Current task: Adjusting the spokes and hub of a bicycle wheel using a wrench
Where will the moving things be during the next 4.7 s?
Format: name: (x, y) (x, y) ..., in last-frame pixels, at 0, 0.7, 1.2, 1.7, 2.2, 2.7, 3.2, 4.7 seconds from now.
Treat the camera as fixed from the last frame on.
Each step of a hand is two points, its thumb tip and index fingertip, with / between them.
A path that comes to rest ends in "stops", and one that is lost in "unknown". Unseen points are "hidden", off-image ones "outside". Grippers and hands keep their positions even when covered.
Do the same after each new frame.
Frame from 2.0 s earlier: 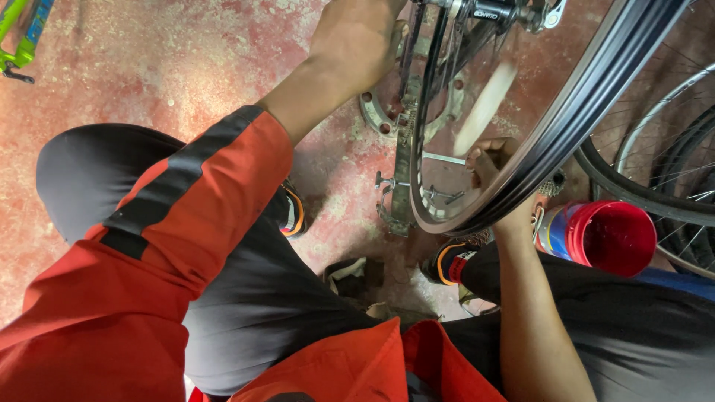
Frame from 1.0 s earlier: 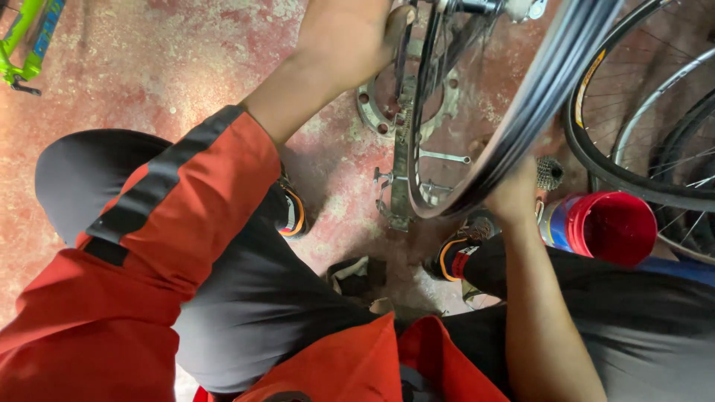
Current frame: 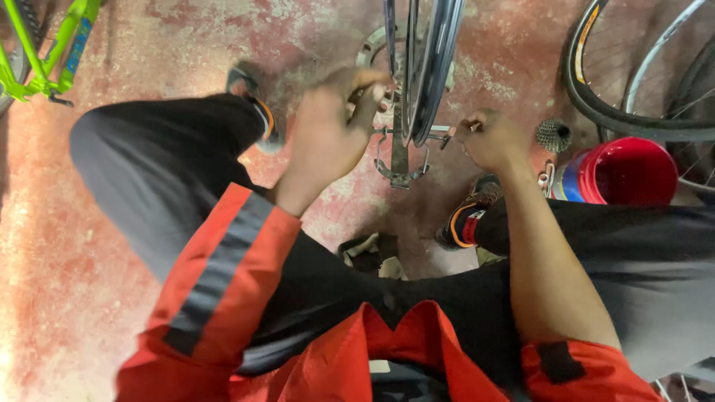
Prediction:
black bicycle wheel without tire: (430, 56) (438, 69) (438, 69) (438, 69) (445, 68) (406, 79) (402, 78) (438, 58)
round silver spoke wrench: (474, 126) (463, 136) (472, 135) (481, 133) hidden hidden hidden hidden
left hand: (372, 98)/(383, 82) (383, 144)/(386, 130) (391, 148)/(394, 134) (388, 146)/(393, 133) (383, 95)/(387, 96) (377, 91)/(385, 103) (379, 92)/(386, 112) (395, 104)/(395, 121)
right hand: (456, 132)/(467, 132) (457, 140)/(456, 138) (458, 129)/(455, 159) (470, 134)/(472, 134) (460, 168)/(452, 149) (455, 171)/(448, 161) (449, 155)/(449, 173) (445, 157)/(455, 163)

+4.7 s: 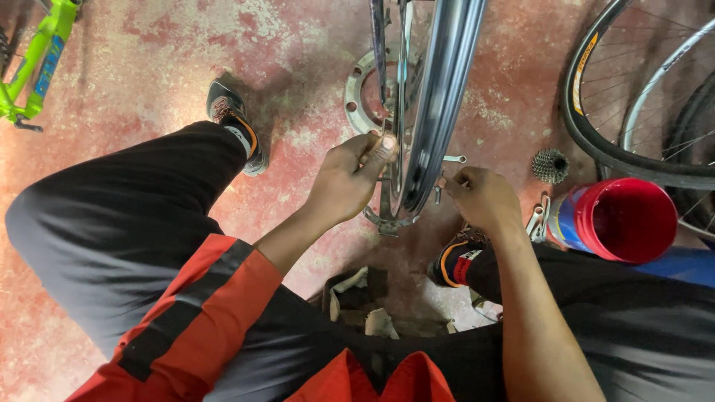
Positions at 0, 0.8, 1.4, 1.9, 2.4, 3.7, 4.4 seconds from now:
black bicycle wheel without tire: (438, 89) (446, 99) (438, 135) (409, 131) (398, 131) (349, 115) (417, 120)
left hand: (392, 139)/(392, 153) (395, 147)/(394, 144) (390, 156)/(407, 141) (372, 145)/(384, 135) (389, 159)/(398, 160) (398, 193)/(391, 201) (400, 194)/(396, 199)
right hand: (445, 185)/(454, 191) (449, 188)/(450, 175) (451, 191)/(443, 178) (458, 196)/(451, 193) (459, 185)/(456, 182) (417, 191)/(418, 179) (422, 194)/(424, 198)

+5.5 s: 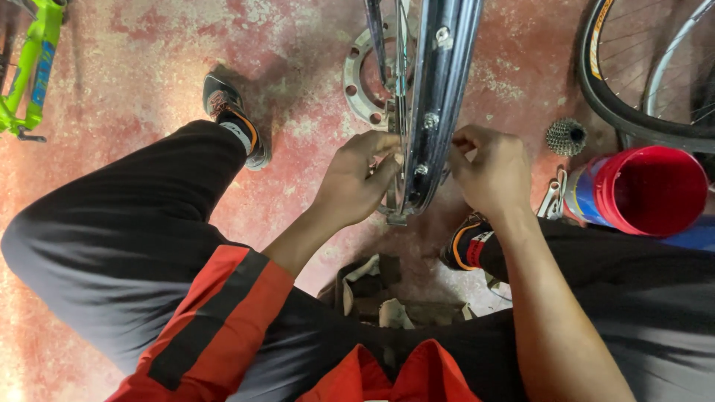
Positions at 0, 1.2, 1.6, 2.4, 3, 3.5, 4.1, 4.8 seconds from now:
black bicycle wheel without tire: (433, 95) (423, 90) (423, 90) (415, 103) (398, 103) (390, 103) (407, 108) (414, 115)
round silver spoke wrench: hidden hidden hidden hidden (486, 154) (469, 155) (460, 128) (474, 156)
left hand: (395, 163)/(402, 147) (356, 153)/(360, 160) (357, 150)/(354, 150) (373, 139)/(381, 135) (367, 129)/(383, 156) (365, 122)/(377, 143) (366, 97)/(370, 103) (367, 96)/(405, 114)
right hand: (455, 150)/(451, 147) (462, 163)/(453, 164) (460, 157)/(449, 176) (464, 177)/(465, 191) (474, 161)/(466, 155) (469, 157)/(457, 141) (464, 126)/(465, 133) (462, 162)/(470, 149)

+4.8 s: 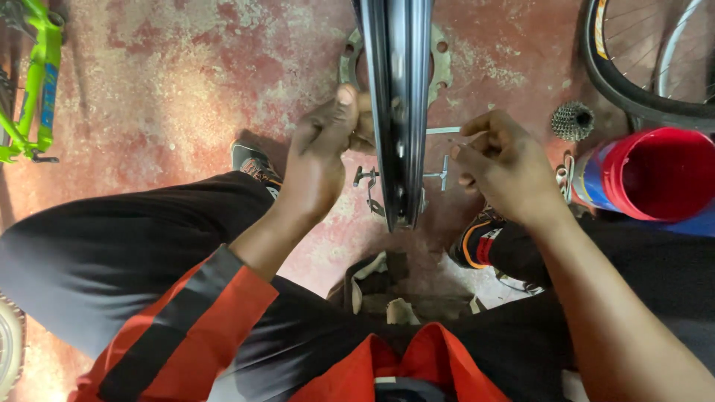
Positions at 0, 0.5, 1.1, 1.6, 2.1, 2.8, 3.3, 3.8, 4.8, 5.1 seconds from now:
round silver spoke wrench: (471, 142) (473, 155) (469, 154) hidden hidden (473, 153) (474, 149) (479, 133) (469, 154) (466, 157)
left hand: (346, 87)/(389, 102) (357, 100)/(369, 114) (373, 122)/(379, 129) (378, 123)/(387, 126) (380, 124)/(393, 132) (384, 131)/(396, 133) (372, 103)/(384, 148) (370, 104)/(377, 117) (361, 99)/(380, 120) (356, 100)/(374, 118)
right hand: (460, 149)/(467, 135) (460, 162)/(455, 155) (459, 161)/(456, 156) (460, 161)/(455, 155) (461, 160)/(452, 155) (458, 159)/(458, 159) (459, 152)/(458, 154) (465, 145)/(452, 132) (460, 163)/(454, 160) (460, 167)/(456, 167)

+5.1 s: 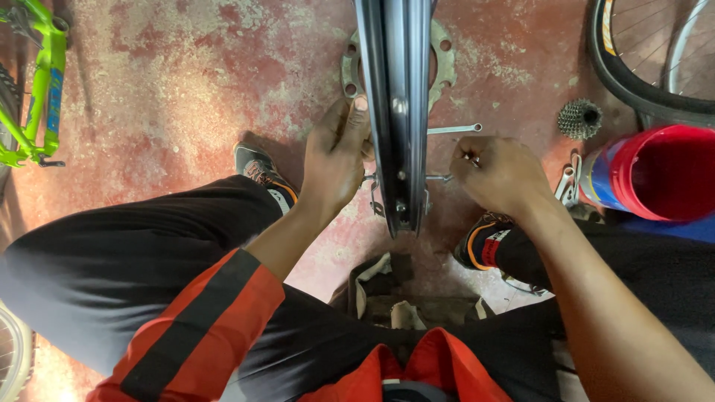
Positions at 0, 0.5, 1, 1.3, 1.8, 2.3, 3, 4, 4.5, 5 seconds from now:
left hand: (357, 101)/(375, 119) (367, 128)/(384, 122) (357, 96)/(377, 133) (367, 105)/(372, 80) (369, 106)/(382, 109) (370, 105)/(382, 105) (370, 104)/(385, 97) (381, 131)/(396, 129) (398, 144)/(395, 152) (407, 134)/(403, 142)
right hand: (464, 168)/(459, 167) (461, 159)/(458, 157) (460, 156)/(458, 152) (462, 158)/(462, 153) (459, 157)/(460, 153) (459, 158)/(459, 144) (458, 162)/(458, 150) (457, 160)/(465, 139) (455, 161)/(459, 140) (453, 162)/(459, 143)

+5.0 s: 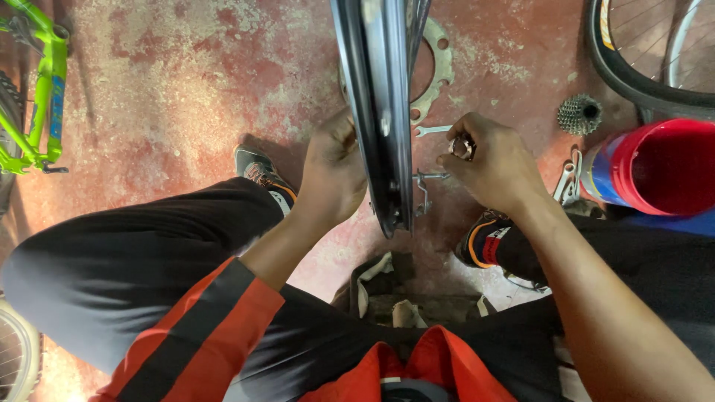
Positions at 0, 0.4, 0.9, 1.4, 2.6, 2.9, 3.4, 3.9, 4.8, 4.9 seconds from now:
black bicycle wheel without tire: (379, 103) (369, 101) (361, 101) (371, 102) (401, 103) (404, 103) (392, 104) (391, 102) (381, 99) (379, 99)
round silver spoke wrench: (461, 146) (459, 145) (457, 145) (458, 142) (444, 157) (440, 158) (430, 157) (427, 166) (421, 182) (421, 183)
left hand: (396, 135)/(391, 143) (385, 155)/(379, 149) (381, 152)/(378, 151) (381, 154)/(377, 156) (389, 145)/(395, 145) (388, 148)/(394, 148) (396, 149)/(400, 153) (403, 155)/(397, 156) (418, 167)/(410, 164) (413, 164)/(403, 162)
right hand: (447, 161)/(453, 141) (448, 162)/(452, 142) (447, 161)/(450, 139) (443, 163)/(443, 137) (458, 175)/(440, 131) (451, 173)/(434, 133) (430, 172)/(419, 149) (418, 183)/(412, 175) (429, 191)/(416, 183) (428, 192)/(414, 183)

